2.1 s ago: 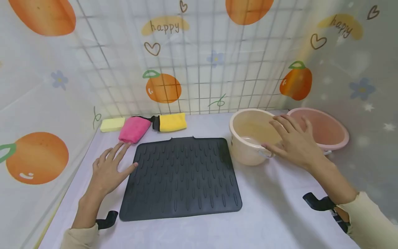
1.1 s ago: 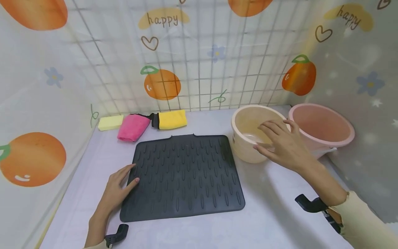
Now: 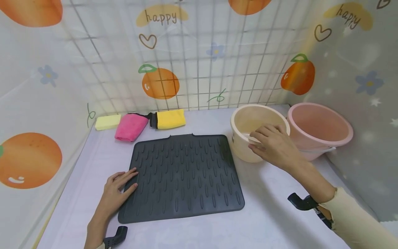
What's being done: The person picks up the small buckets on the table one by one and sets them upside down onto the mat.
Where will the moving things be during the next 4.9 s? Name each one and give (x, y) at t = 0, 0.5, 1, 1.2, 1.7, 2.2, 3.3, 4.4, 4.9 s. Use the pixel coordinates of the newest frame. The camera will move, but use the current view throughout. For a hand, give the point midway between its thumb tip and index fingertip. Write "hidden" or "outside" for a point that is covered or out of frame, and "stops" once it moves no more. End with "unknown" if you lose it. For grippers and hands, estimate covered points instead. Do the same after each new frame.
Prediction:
cream plastic bucket: (256, 133) (257, 133) (255, 127) (253, 126) (249, 126) (248, 127) (246, 129) (241, 132) (239, 133)
left hand: (137, 178) (137, 178) (137, 178) (137, 178) (138, 178) (138, 178) (145, 160) (220, 118) (224, 118)
right hand: (249, 143) (254, 143) (261, 135) (263, 134) (267, 131) (270, 129) (273, 130) (269, 137) (266, 139)

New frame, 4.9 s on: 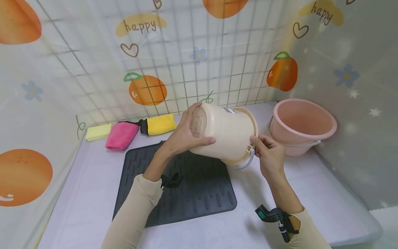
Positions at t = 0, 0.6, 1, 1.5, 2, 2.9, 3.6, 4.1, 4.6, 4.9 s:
cream plastic bucket: (223, 133) (198, 133) (176, 135) (155, 141) (137, 142) (104, 148) (86, 154) (86, 163) (114, 158) (127, 157)
left hand: (206, 121) (183, 123) (159, 127) (137, 135) (119, 136) (90, 143) (73, 147) (78, 153) (106, 150) (123, 149)
right hand: (250, 138) (239, 149) (228, 163) (220, 173) (216, 184) (219, 189) stops

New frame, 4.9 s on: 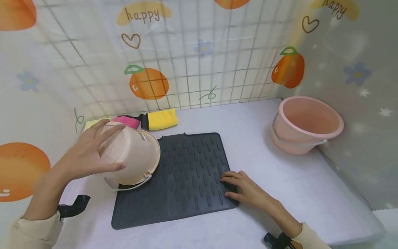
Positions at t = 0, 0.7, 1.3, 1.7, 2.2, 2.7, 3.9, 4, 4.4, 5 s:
cream plastic bucket: (129, 154) (136, 153) (138, 153) (138, 153) (135, 155) stops
left hand: (124, 145) (136, 141) (144, 138) (144, 136) (150, 141) (173, 161) (205, 198) (205, 198) (205, 203) (206, 203)
right hand: (222, 188) (221, 188) (222, 188) (221, 188) (221, 188) (221, 189) (222, 191) (222, 191) (222, 191) (235, 169)

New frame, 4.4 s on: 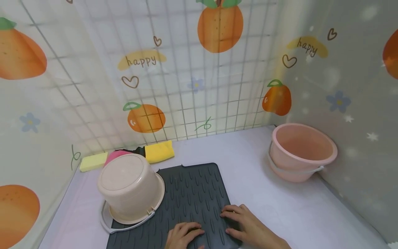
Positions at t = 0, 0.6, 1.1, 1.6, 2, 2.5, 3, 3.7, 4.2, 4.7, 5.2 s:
pink plastic bucket: (302, 152) (302, 152) (302, 152) (302, 152) (302, 152) (301, 152) (298, 146) (276, 148) (263, 149) (255, 146) (244, 149)
left hand: (204, 237) (205, 238) (203, 239) (204, 238) (203, 238) (203, 239) (203, 238) (203, 239) (204, 239) (200, 204) (208, 159)
right hand: (221, 222) (233, 197) (248, 172) (272, 154) (282, 151) (287, 157) (294, 153) (289, 148) (283, 146) (277, 142) (270, 143)

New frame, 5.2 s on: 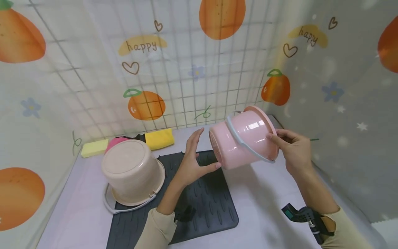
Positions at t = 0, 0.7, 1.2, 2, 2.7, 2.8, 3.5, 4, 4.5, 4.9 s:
pink plastic bucket: (243, 138) (233, 142) (213, 141) (195, 143) (193, 150) (193, 151) (194, 155) (192, 156) (189, 158) (189, 158)
left hand: (208, 147) (211, 145) (193, 143) (179, 143) (182, 144) (186, 143) (192, 140) (193, 141) (194, 141) (196, 142)
right hand: (268, 133) (258, 137) (252, 156) (219, 206) stops

